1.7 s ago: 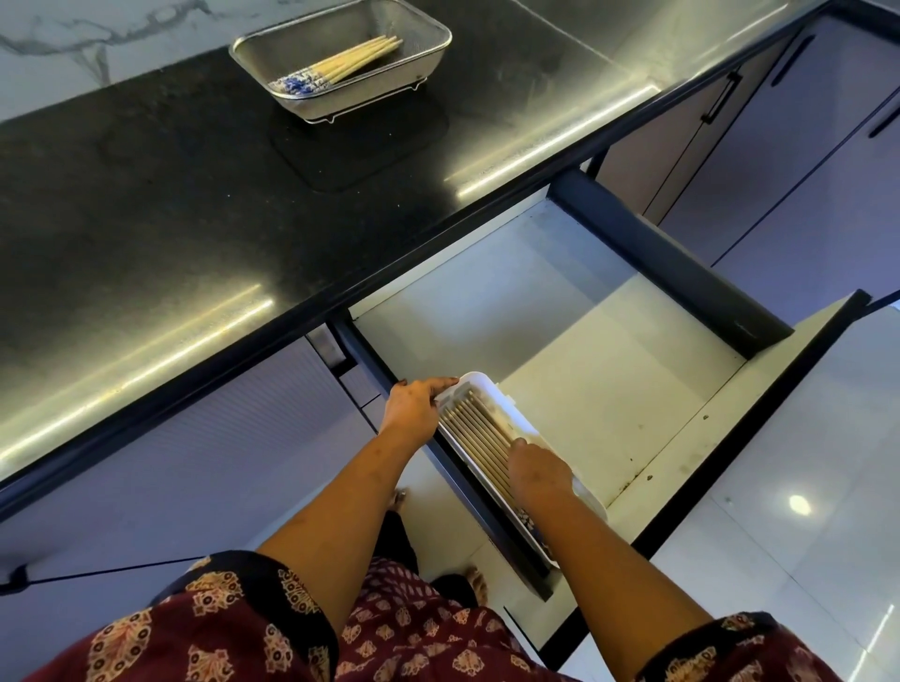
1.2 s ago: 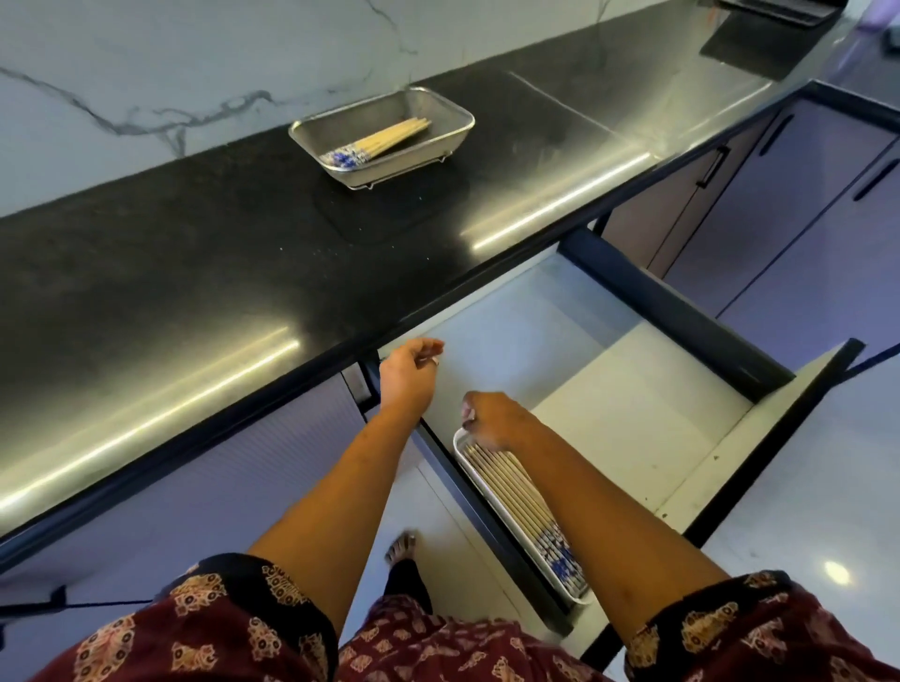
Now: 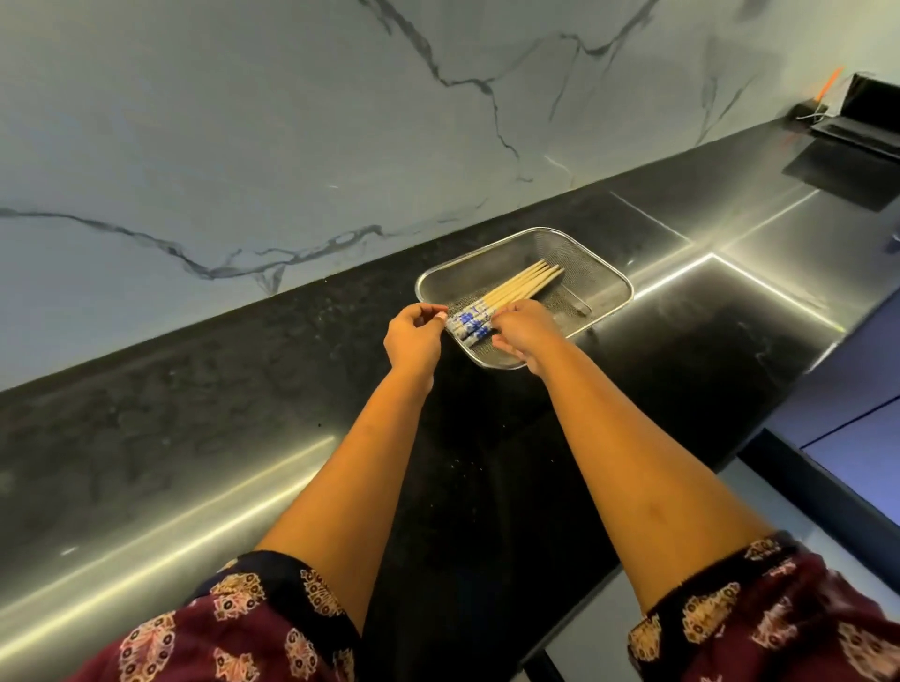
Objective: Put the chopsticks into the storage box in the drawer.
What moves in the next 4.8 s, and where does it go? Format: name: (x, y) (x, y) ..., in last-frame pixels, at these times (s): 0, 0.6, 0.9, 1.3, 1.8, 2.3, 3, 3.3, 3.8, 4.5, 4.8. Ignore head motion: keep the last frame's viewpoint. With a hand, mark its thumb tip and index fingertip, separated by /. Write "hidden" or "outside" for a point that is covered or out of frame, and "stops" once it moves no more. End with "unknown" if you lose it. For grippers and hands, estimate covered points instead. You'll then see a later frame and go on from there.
bunch of wooden chopsticks with blue patterned ends: (509, 302) (507, 295) (513, 298) (520, 303) (529, 300) (567, 316) (737, 568) (819, 649) (809, 663) outside outside
left hand: (438, 315)/(443, 310) (445, 320)/(451, 314) (438, 325)/(446, 321) (442, 321)/(451, 315) (445, 328)/(450, 322) (487, 314)/(480, 299) (747, 518)/(760, 528) (834, 595)/(848, 601) (830, 638)/(840, 633) outside outside
right hand: (498, 325)/(490, 324) (474, 318)/(477, 323) (479, 328)/(479, 328) (492, 333)/(480, 328) (494, 329)/(489, 323) (536, 358)/(525, 345) (813, 645)/(773, 650) outside/(802, 625) outside/(800, 638) outside/(759, 668) outside

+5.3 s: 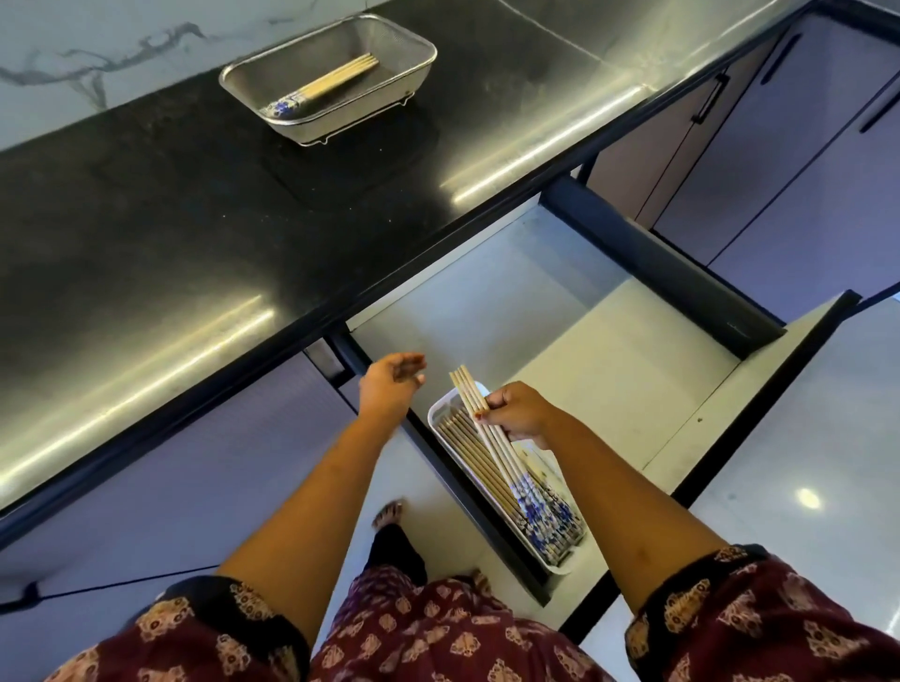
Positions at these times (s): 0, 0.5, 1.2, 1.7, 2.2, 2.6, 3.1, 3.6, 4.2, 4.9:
bunch of wooden chopsticks with blue patterned ends: (502, 453) (497, 475) (493, 477) (494, 478) hidden hidden hidden hidden hidden hidden
bunch of wooden chopsticks with blue patterned ends: (322, 84) (322, 84) (322, 84) (322, 84) (322, 84) (322, 84) (322, 84) (321, 92) (316, 85) (298, 61)
left hand: (420, 380)/(419, 361) (416, 412)/(437, 400) (417, 410)/(438, 397) (420, 412)/(438, 397) (403, 389)/(420, 379) (334, 229)/(341, 215) (225, 67)/(224, 51) (226, 63)/(226, 48) (223, 66)/(225, 56) (260, 64)/(277, 75)
right hand: (476, 423)/(474, 425) (478, 453)/(476, 460) (483, 448)/(478, 441) (487, 452)/(481, 447) (465, 417)/(454, 414) (374, 258)/(366, 252) (311, 71)/(299, 64) (303, 98)/(318, 109) (287, 98)/(297, 95) (280, 84)/(280, 91)

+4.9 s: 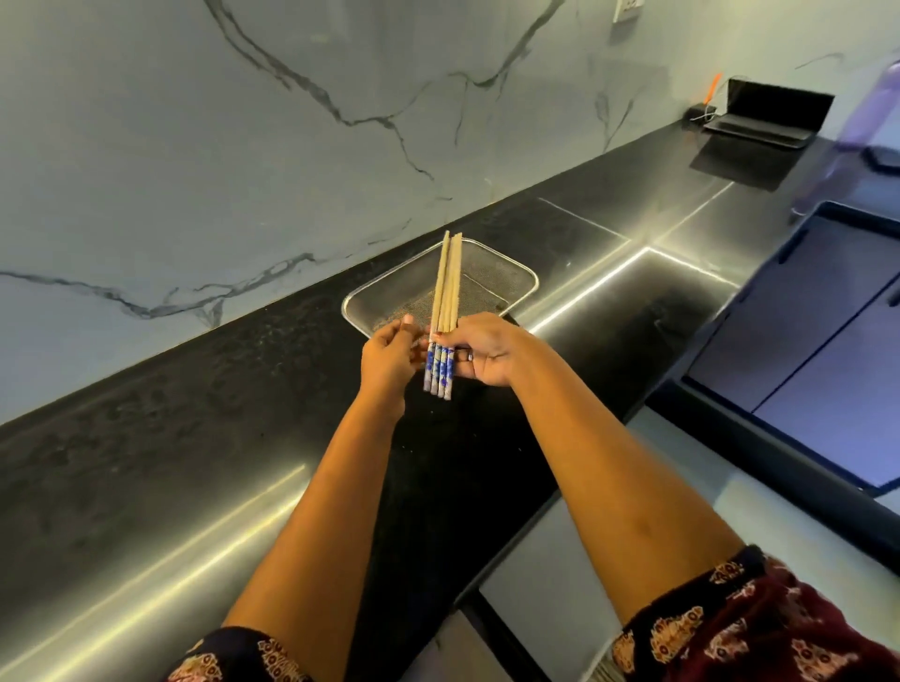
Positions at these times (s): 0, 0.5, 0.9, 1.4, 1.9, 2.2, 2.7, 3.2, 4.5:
bunch of wooden chopsticks with blue patterned ends: (444, 315) (553, 562) (585, 593) (643, 619) outside outside outside outside outside
left hand: (411, 320)/(423, 327) (514, 480)/(527, 469) (549, 530)/(560, 521) (618, 557)/(627, 551) (661, 617)/(677, 614) (671, 664)/(681, 662) outside/(590, 657) outside/(599, 660) outside/(593, 662)
right hand: (436, 344)/(427, 341) (586, 627)/(569, 630) (742, 595)/(679, 596) (768, 626)/(684, 622) outside outside outside outside outside

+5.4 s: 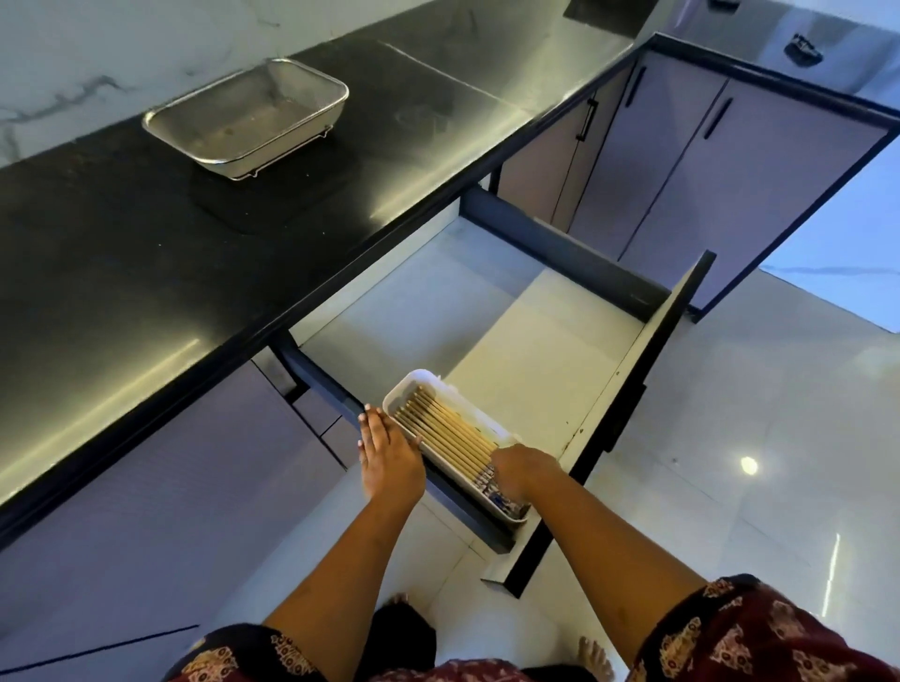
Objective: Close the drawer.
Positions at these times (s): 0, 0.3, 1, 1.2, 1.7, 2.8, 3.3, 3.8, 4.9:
kitchen drawer with black handle: (499, 352) (499, 352) (499, 352) (499, 352) (510, 342) (466, 321) (428, 304) (406, 294) (387, 302)
left hand: (410, 436)/(373, 408) (469, 486)/(427, 459) (590, 564)/(542, 527) (621, 568)/(557, 577) (655, 590)/(607, 558) (526, 473)/(504, 435) (426, 366)/(429, 372) (381, 291)/(397, 314) (351, 247)/(361, 258)
right hand: (509, 477)/(503, 471) (516, 477)/(521, 473) (647, 525)/(615, 451) (705, 500)/(677, 451) (797, 343)/(726, 382) (661, 258)/(629, 296) (574, 210)/(547, 256) (514, 172)/(495, 224) (461, 234)/(436, 219)

